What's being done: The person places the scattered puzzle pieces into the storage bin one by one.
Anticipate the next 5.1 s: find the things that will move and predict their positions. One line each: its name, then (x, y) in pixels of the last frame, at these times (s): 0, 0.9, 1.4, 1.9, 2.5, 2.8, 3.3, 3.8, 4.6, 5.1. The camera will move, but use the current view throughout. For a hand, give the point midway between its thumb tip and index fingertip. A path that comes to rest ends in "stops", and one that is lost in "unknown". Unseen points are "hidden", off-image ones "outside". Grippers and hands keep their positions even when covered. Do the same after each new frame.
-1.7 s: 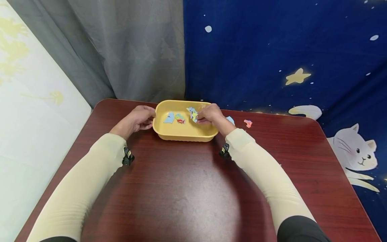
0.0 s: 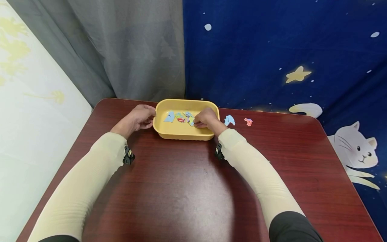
right hand: (191, 121) (192, 121) (194, 112) (208, 106) (227, 104) (238, 105) (246, 111) (247, 118) (244, 122) (244, 122)

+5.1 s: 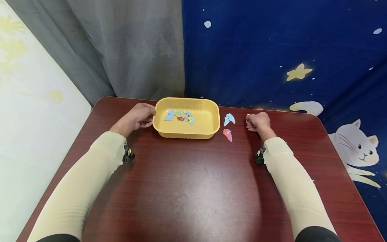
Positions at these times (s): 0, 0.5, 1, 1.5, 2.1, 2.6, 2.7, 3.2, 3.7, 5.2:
small red puzzle piece: (248, 118) (248, 118) (246, 117) (239, 110) (225, 103) (212, 103) (210, 104) (201, 106) (195, 110) (195, 114)
right hand: (245, 121) (245, 117) (245, 113) (238, 106) (225, 98) (212, 101) (209, 101) (200, 103) (195, 106) (201, 108)

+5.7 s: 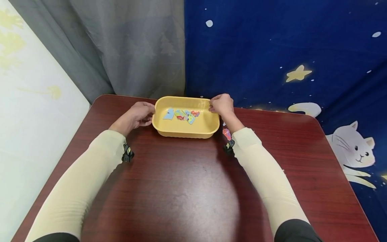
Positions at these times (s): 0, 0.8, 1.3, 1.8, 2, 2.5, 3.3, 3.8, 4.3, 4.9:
larger light blue puzzle piece: (230, 118) (230, 118) (229, 117) (228, 117) (228, 118) (228, 118) (235, 119) (236, 119) (237, 112) (228, 104)
right hand: (207, 102) (227, 105) (230, 113) (228, 114) (227, 114) (226, 115) (233, 117) (236, 114) (238, 108) (228, 101)

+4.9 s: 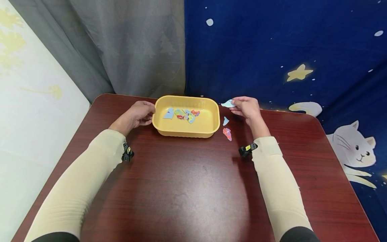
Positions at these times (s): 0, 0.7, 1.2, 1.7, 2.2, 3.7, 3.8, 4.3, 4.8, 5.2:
larger light blue puzzle piece: (229, 104) (214, 106) (204, 112) (200, 116) stops
right hand: (229, 100) (214, 104) (204, 110) (203, 113) (202, 112) (227, 112) (227, 113) (227, 124) (224, 132) (224, 135)

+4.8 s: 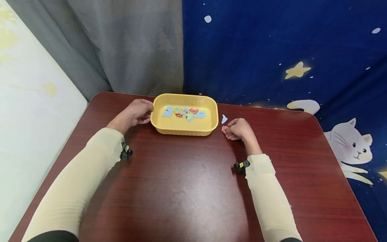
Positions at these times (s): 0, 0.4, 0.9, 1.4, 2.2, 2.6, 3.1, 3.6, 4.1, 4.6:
larger red and pink puzzle piece: (225, 130) (226, 131) (229, 127) (234, 121) (226, 106) (220, 105) (207, 105) (194, 108) (183, 115) (174, 118)
right hand: (222, 130) (222, 133) (225, 127) (232, 118) (227, 108) (221, 105) (209, 106) (197, 107) (185, 113) (176, 116)

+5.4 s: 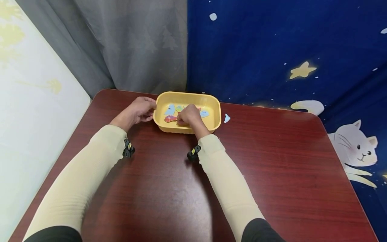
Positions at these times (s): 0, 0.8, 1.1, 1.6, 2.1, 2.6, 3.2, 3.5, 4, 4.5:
right hand: (177, 118) (180, 113) (186, 107) (200, 98) (218, 97) (224, 109) (223, 116) stops

